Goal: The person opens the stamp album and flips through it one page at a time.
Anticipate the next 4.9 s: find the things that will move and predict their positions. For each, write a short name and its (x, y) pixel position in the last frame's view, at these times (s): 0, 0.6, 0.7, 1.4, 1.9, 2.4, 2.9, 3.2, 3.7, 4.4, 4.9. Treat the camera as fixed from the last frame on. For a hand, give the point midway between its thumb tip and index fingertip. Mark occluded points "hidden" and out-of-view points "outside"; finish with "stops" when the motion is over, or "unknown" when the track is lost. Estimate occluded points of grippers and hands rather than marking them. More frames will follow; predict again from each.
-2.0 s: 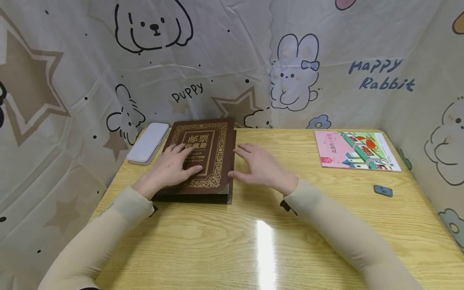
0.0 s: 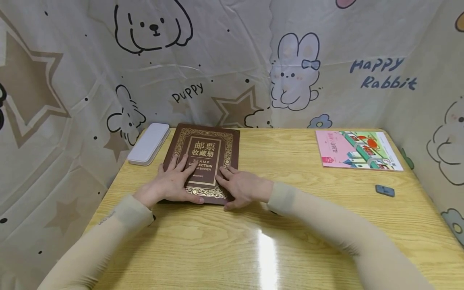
brown stamp album: (202, 164) (214, 165) (215, 165) (239, 166) (259, 168) (271, 169) (274, 169) (277, 170) (278, 166) (275, 170) (271, 169)
right hand: (219, 190) (230, 190) (232, 190) (249, 188) (270, 190) (284, 188) (300, 172) (306, 170) (311, 159) (297, 130) (289, 127)

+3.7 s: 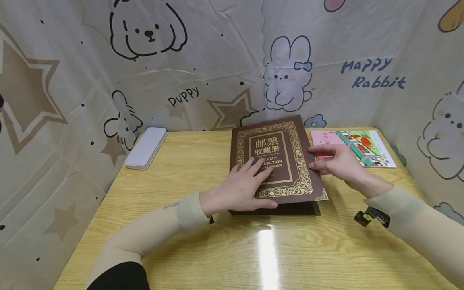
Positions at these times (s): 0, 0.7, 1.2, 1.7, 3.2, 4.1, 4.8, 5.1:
brown stamp album: (274, 166) (271, 169) (267, 168) (263, 171) (232, 169) (235, 177) stops
left hand: (274, 183) (296, 137) (290, 128) (278, 134) (180, 123) (157, 165) (170, 177) (174, 180)
right hand: (306, 158) (291, 130) (283, 127) (279, 146) (276, 192) (288, 197) (289, 198) unknown

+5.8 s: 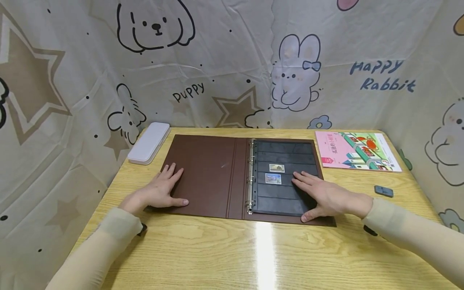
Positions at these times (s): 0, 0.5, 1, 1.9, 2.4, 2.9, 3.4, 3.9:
left hand: (188, 183) (192, 184) (210, 189) unknown

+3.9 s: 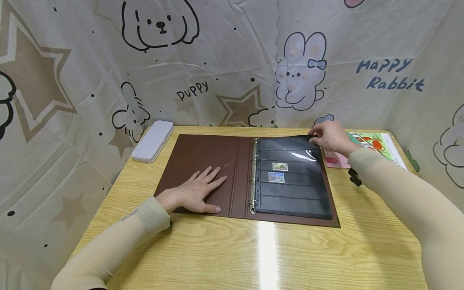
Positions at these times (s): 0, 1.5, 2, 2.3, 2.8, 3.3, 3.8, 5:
black album page with two colorful stamps: (290, 176) (291, 174) (292, 172) (292, 171) (292, 167) (291, 163) (287, 160) (272, 155)
right hand: (307, 138) (313, 155) (315, 163) (315, 163) (314, 155) (313, 145) (301, 137) (272, 122)

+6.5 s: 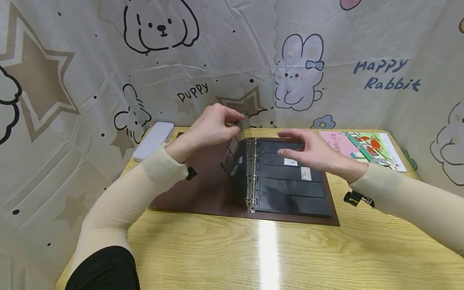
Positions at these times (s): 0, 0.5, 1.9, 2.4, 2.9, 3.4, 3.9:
black album page with two colorful stamps: (237, 159) (229, 152) (219, 171) stops
left hand: (240, 124) (223, 129) (196, 164) (196, 167) (199, 166) (232, 176) (247, 185)
right hand: (276, 143) (292, 169) (295, 185) unknown

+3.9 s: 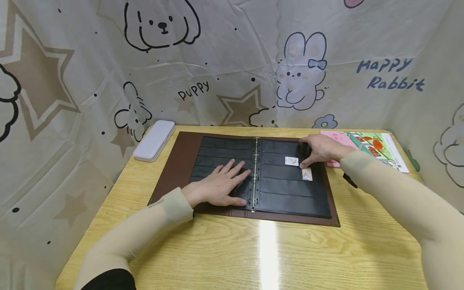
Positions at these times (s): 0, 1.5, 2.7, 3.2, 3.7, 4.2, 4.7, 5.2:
black album page with two pale stamps: (291, 176) (292, 176) (292, 172) (292, 172) (291, 168) (291, 164) (290, 159) (287, 155)
right hand: (297, 153) (297, 155) (312, 160) (314, 164) (313, 159) (311, 149) (306, 138) (297, 131)

